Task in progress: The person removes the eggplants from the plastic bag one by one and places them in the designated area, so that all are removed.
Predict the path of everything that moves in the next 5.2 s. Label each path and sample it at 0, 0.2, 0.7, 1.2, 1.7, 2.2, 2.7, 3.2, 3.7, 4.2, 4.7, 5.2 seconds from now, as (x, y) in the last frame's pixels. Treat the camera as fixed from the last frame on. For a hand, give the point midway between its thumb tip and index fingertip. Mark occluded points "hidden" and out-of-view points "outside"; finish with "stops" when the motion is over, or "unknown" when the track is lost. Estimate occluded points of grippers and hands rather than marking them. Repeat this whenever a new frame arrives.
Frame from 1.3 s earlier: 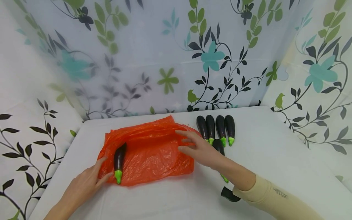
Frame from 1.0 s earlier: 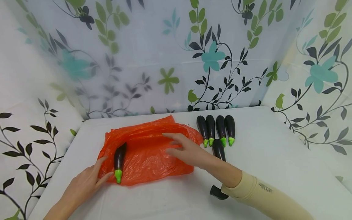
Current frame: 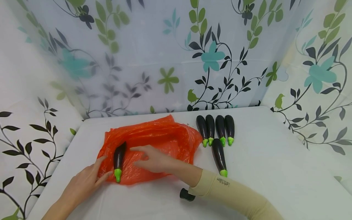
dark purple eggplant with green stem: (118, 161) (118, 161) (118, 161) (118, 161) (118, 161) (118, 161) (118, 161) (119, 161) (119, 161) (122, 159) (133, 159) (150, 159)
right hand: (128, 157) (124, 159) (117, 164) (116, 164) (115, 167) (114, 171) (114, 173) (111, 169) (111, 170) (115, 164) (129, 163) (145, 160)

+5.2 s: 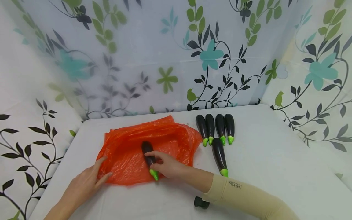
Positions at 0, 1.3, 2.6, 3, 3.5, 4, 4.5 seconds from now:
dark purple eggplant with green stem: (150, 159) (184, 147) (218, 148) (228, 152) (232, 155) (232, 158) (233, 159)
right hand: (145, 161) (181, 147) (213, 147) (222, 149) (226, 152) (225, 156) (226, 157)

